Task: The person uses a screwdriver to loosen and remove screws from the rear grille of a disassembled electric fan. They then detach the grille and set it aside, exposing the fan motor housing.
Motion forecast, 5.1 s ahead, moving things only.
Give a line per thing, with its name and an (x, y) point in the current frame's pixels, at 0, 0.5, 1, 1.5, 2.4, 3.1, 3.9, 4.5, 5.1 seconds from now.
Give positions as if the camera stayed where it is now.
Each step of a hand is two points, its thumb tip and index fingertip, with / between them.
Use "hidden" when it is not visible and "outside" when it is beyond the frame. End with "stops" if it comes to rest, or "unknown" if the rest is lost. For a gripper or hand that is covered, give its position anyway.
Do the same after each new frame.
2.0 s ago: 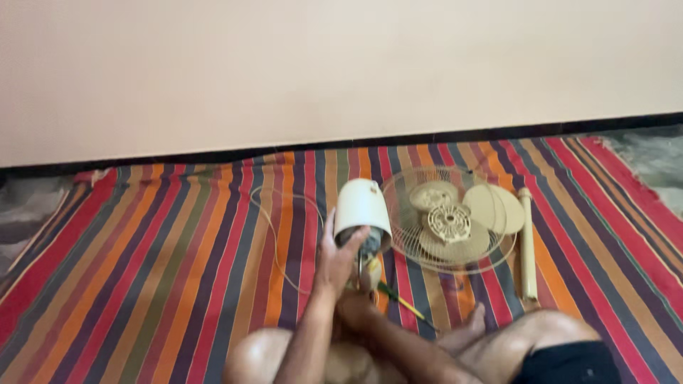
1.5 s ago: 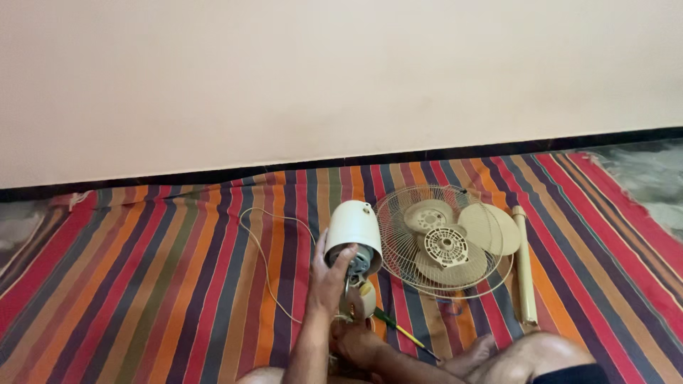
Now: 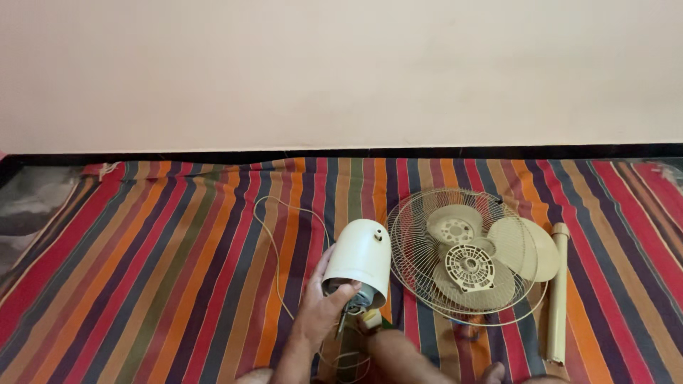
cream fan motor housing unit: (359, 262) (367, 264) (374, 272) (374, 253) (361, 249) (358, 248) stops
green-handled screwdriver with bare metal shaft: hidden (415, 250) (419, 251) (406, 235) (403, 194) (383, 197) (372, 201) stops
left hand: (357, 283)/(339, 245) (377, 302)/(342, 244) (393, 312)/(340, 242) (382, 290)/(370, 224) (380, 284)/(360, 215) stops
right hand: (374, 361)/(372, 351) (406, 255)/(396, 252) (408, 252)/(396, 251) (395, 241)/(388, 238) (398, 199)/(397, 181) (377, 204)/(375, 187) (367, 211)/(369, 171) (362, 207)/(352, 176) (360, 205)/(355, 174)

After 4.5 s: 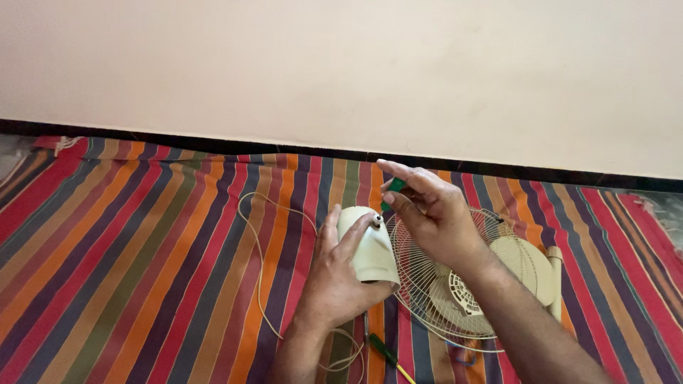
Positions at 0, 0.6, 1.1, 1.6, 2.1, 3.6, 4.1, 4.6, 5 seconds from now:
green-handled screwdriver with bare metal shaft: (391, 194) (396, 195) (388, 193) (391, 191) (395, 191) (402, 188) (401, 216) stops
left hand: (393, 290)/(371, 208) (393, 290)/(372, 207) (393, 288)/(369, 207) (396, 286)/(373, 210) (393, 289)/(371, 207) (393, 286)/(371, 208) (389, 282)/(368, 207) (388, 282)/(367, 205) (381, 275)/(357, 202)
right hand: (388, 200)/(381, 163) (385, 197)/(385, 161) (385, 201)/(377, 165) (386, 196)/(380, 162) (389, 198)/(386, 162) (397, 195)/(398, 153) (376, 220)/(375, 210) (377, 216)/(377, 211) (379, 215)/(378, 208)

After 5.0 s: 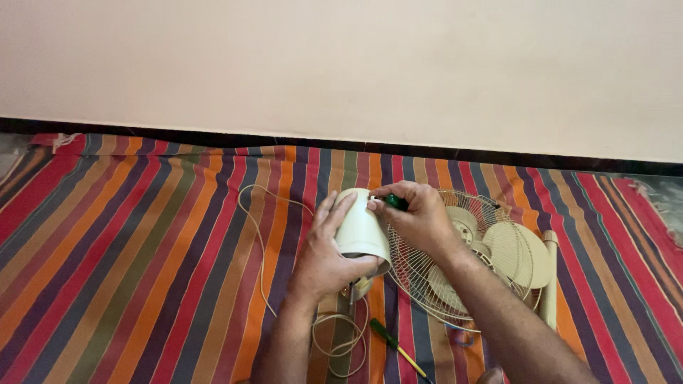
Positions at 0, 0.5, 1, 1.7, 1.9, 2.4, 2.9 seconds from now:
green-handled screwdriver with bare metal shaft: (396, 203) (395, 259) (390, 278) (387, 272) (383, 271) (385, 254) hidden
left hand: (375, 263)/(350, 192) (373, 257)/(345, 189) (368, 254)/(334, 198) (356, 247)/(347, 219) (347, 245)/(353, 228) (337, 259)/(348, 233) (335, 257)/(347, 231)
right hand: (372, 204)/(371, 198) (387, 225)/(372, 235) (390, 242)/(369, 237) (385, 239)/(370, 228) (380, 243)/(369, 227) (395, 215)/(367, 226) (387, 208)/(370, 228)

